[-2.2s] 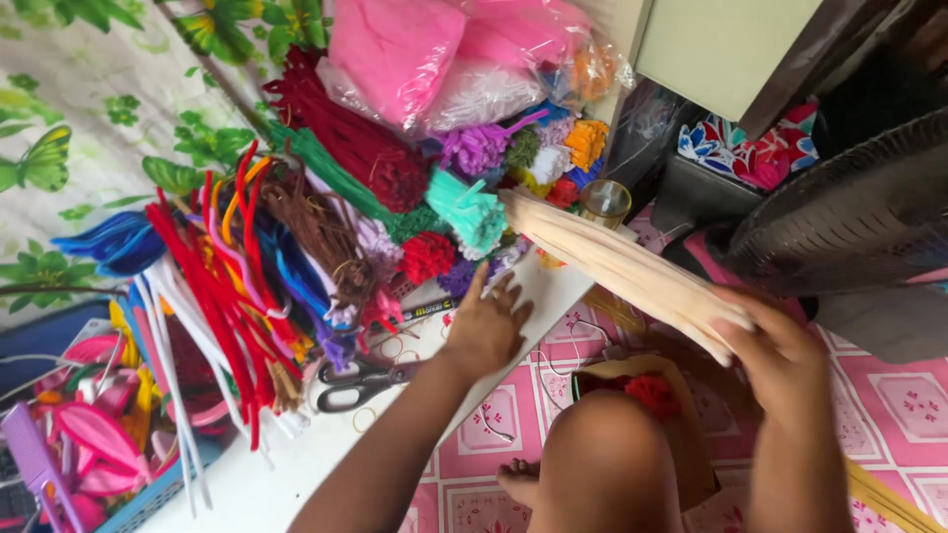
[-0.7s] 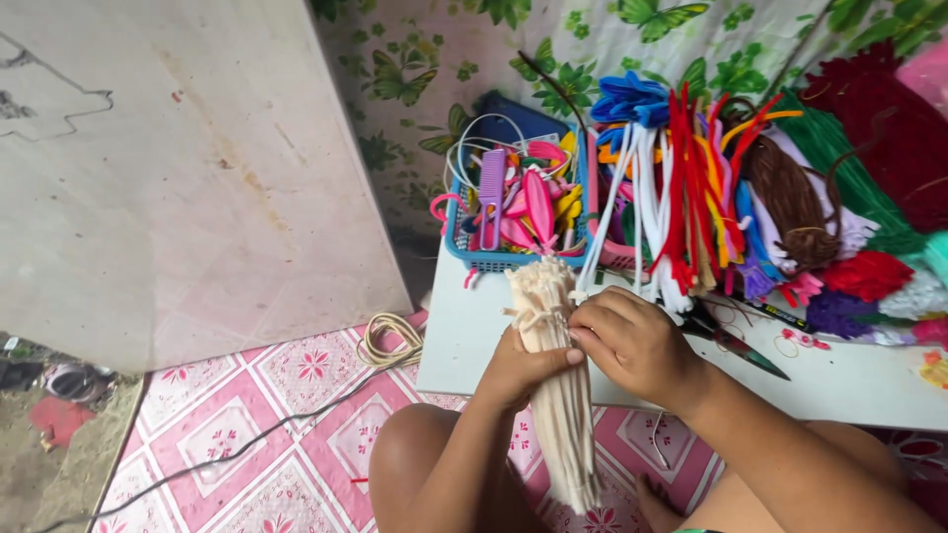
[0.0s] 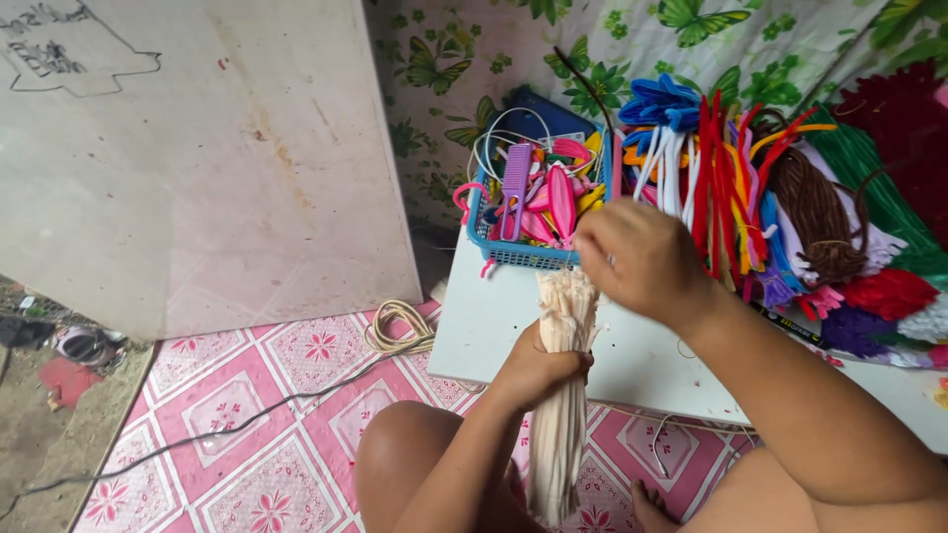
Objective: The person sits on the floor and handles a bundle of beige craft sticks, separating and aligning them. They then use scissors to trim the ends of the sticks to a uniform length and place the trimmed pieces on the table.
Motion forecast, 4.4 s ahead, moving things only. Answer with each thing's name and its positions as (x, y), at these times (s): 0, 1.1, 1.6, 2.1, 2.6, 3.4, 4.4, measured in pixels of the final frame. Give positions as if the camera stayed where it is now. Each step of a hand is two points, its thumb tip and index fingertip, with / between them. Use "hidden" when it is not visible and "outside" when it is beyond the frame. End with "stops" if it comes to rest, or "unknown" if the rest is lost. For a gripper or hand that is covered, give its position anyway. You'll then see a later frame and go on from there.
large bundle of beige pipe cleaners: (560, 392) (556, 385) (555, 391) (569, 438) (579, 389) (589, 339) (591, 338)
left hand: (585, 362)/(581, 342) (578, 400)/(587, 350) (593, 384)/(587, 340) (624, 407)/(620, 391) (620, 367)/(613, 333) (616, 307)/(600, 270) (625, 313)/(608, 281)
right hand: (578, 236)/(580, 239) (636, 271)/(627, 270) (629, 329)/(622, 326) (588, 385)/(591, 389) (626, 291)/(622, 286) (622, 266)/(624, 282) (628, 260)/(622, 267)

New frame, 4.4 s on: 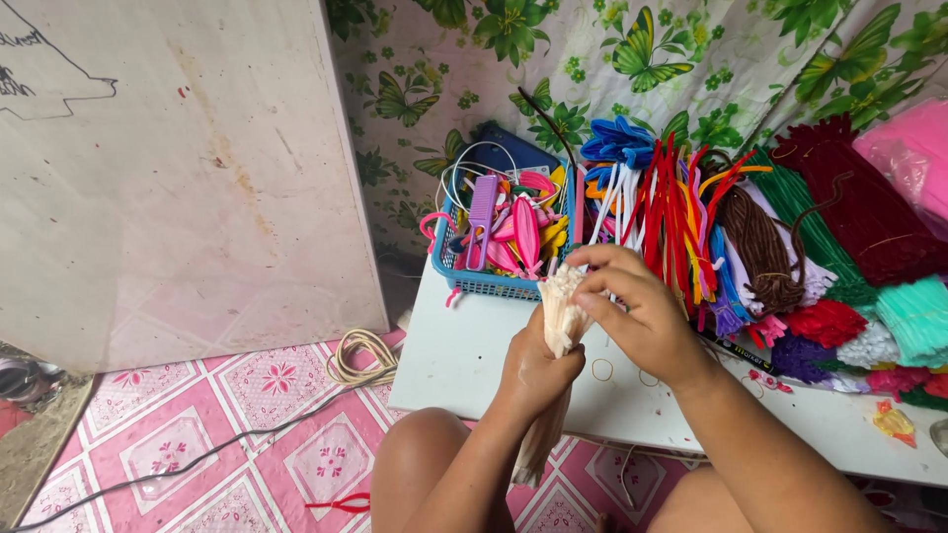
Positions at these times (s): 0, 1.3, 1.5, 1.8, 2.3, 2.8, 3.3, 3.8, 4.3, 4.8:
large bundle of beige pipe cleaners: (550, 376) (559, 391) (563, 385) (565, 391) (573, 403) (611, 412) (505, 343) (471, 354) (469, 301) (452, 274)
left hand: (583, 350)/(567, 317) (580, 382)/(575, 364) (585, 384)/(594, 359) (587, 384)/(579, 388) (595, 415)/(597, 388) (612, 437)/(612, 411) (520, 317)/(513, 305) (453, 295)/(442, 287) (435, 296)/(441, 263) (498, 311)/(493, 292)
right hand: (582, 299)/(578, 305) (617, 348)/(615, 335) (634, 340)/(622, 339) (673, 329)/(650, 314) (634, 345)/(624, 337) (659, 349)/(627, 325) (514, 438)/(537, 348) (515, 471)/(511, 441) (532, 405)/(534, 391) (514, 391)/(497, 381)

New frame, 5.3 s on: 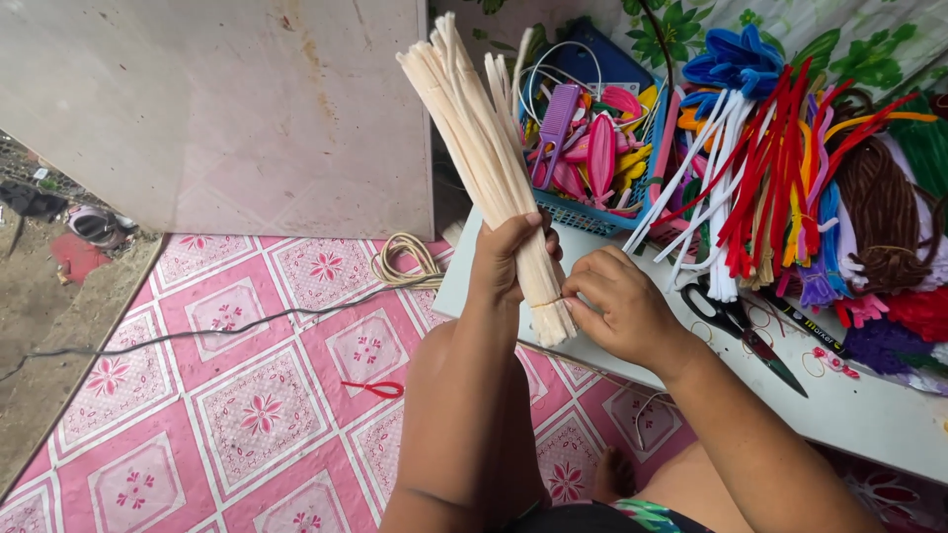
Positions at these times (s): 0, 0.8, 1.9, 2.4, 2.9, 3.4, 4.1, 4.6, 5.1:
large bundle of beige pipe cleaners: (496, 185) (433, 195) (452, 210) (484, 105) (353, 236) (361, 284) (402, 275) (403, 289) (370, 299)
left hand: (544, 220)/(527, 199) (461, 197)/(465, 197) (481, 213)/(451, 194) (253, 274)/(234, 253) (261, 291)/(255, 267) (283, 294)/(278, 275) (254, 277)/(140, 240) (423, 343)/(418, 214) (447, 283)/(429, 205)
right hand: (566, 298)/(565, 297) (602, 321)/(594, 312) (507, 331)/(512, 309) (478, 279)/(488, 271) (447, 326)/(444, 301) (463, 303)/(445, 273) (499, 261)/(489, 248) (467, 224)/(453, 216) (425, 202)/(404, 193)

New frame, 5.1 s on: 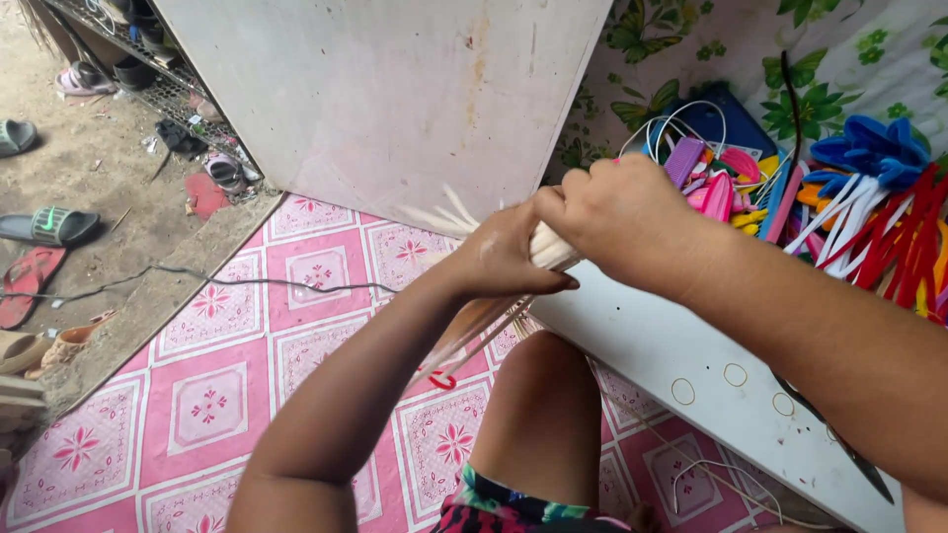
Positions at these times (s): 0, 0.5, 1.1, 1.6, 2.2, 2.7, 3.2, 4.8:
large bundle of beige pipe cleaners: (504, 281) (529, 247) (518, 250) (515, 177) (478, 248) (476, 257) (538, 147) (482, 252)
left hand: (574, 284)/(572, 213) (566, 193)/(537, 154) (539, 165)/(517, 154) (392, 181)/(413, 160) (380, 222)/(396, 197) (409, 232)/(425, 217) (374, 233)/(356, 211) (380, 234)/(367, 212)
right hand: (578, 209)/(565, 197) (517, 282)/(556, 149) (506, 359)/(507, 324) (565, 289)/(583, 233) (556, 316)/(551, 253) (567, 342)/(546, 281) (568, 275)/(592, 230) (588, 330)/(580, 270)

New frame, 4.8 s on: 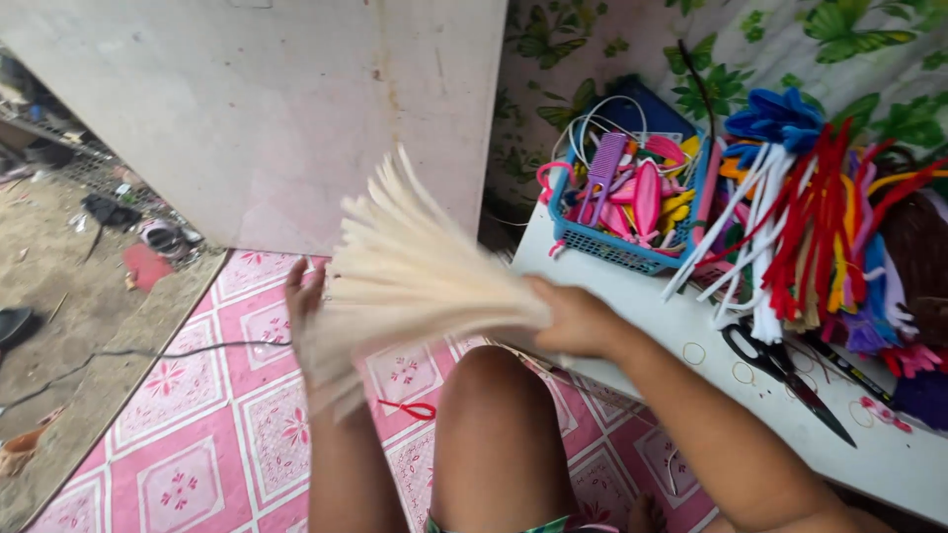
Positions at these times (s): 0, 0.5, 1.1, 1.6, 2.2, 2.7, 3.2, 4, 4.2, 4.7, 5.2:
large bundle of beige pipe cleaners: (422, 281) (714, 120) (658, 172) (657, 186) (666, 191) (696, 199) (679, 194) (667, 192) (674, 190) (672, 189) (690, 189)
small bunch of beige pipe cleaners: hidden hidden hidden hidden hidden hidden hidden hidden hidden (726, 177) (803, 75)
left hand: (316, 282)/(300, 261) (345, 361)/(345, 340) (502, 303)/(500, 266) (608, 262)/(609, 248) (638, 264)/(642, 257) (699, 220)/(707, 209) (653, 243)/(656, 220) (650, 247)/(658, 228) (658, 247)/(673, 218) (666, 260)/(677, 242) (670, 259)/(678, 241)
right hand: (539, 340)/(523, 281) (682, 213)/(717, 187) (696, 211)/(717, 177) (720, 217)/(728, 189) (702, 246)/(695, 224) (802, 251)/(790, 232) (720, 265)/(732, 233) (685, 242)/(699, 219) (709, 233)/(707, 213) (729, 219)/(723, 210) (789, 178)/(787, 181)

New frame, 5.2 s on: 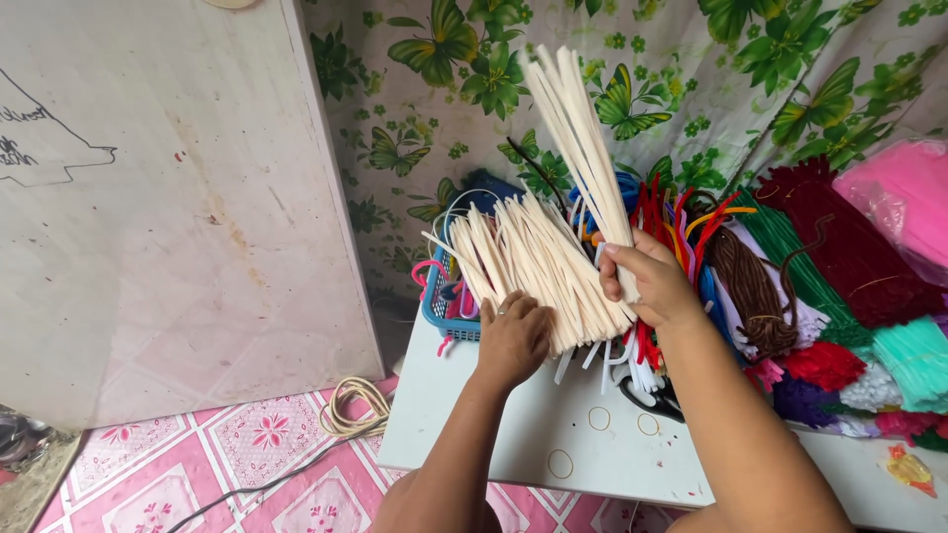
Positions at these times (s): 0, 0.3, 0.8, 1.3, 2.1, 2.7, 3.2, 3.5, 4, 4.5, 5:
large bundle of beige pipe cleaners: (533, 271) (556, 270) stops
small bunch of beige pipe cleaners: (585, 166) (540, 269) (514, 332) (563, 356) (576, 365) (573, 365) (579, 369) (578, 371) (580, 375) (582, 387) (586, 396)
left hand: (546, 332)/(549, 313) (543, 301)/(542, 275) (534, 330)/(550, 322) (576, 369)/(592, 378) (589, 381)/(600, 382) (587, 383)/(602, 381) (589, 387)/(600, 389) (590, 390)/(595, 398) (589, 393)/(598, 398) (590, 409)/(604, 417) (588, 403)/(609, 433)
right hand: (605, 247)/(606, 249) (572, 355)/(570, 352) (570, 386)/(558, 366) (606, 325)/(596, 324) (627, 344)/(607, 337) (627, 348)/(617, 365) (629, 348)/(617, 344) (625, 363)/(621, 316) (625, 351)/(623, 349) (622, 350)/(617, 337) (631, 353)/(624, 327)

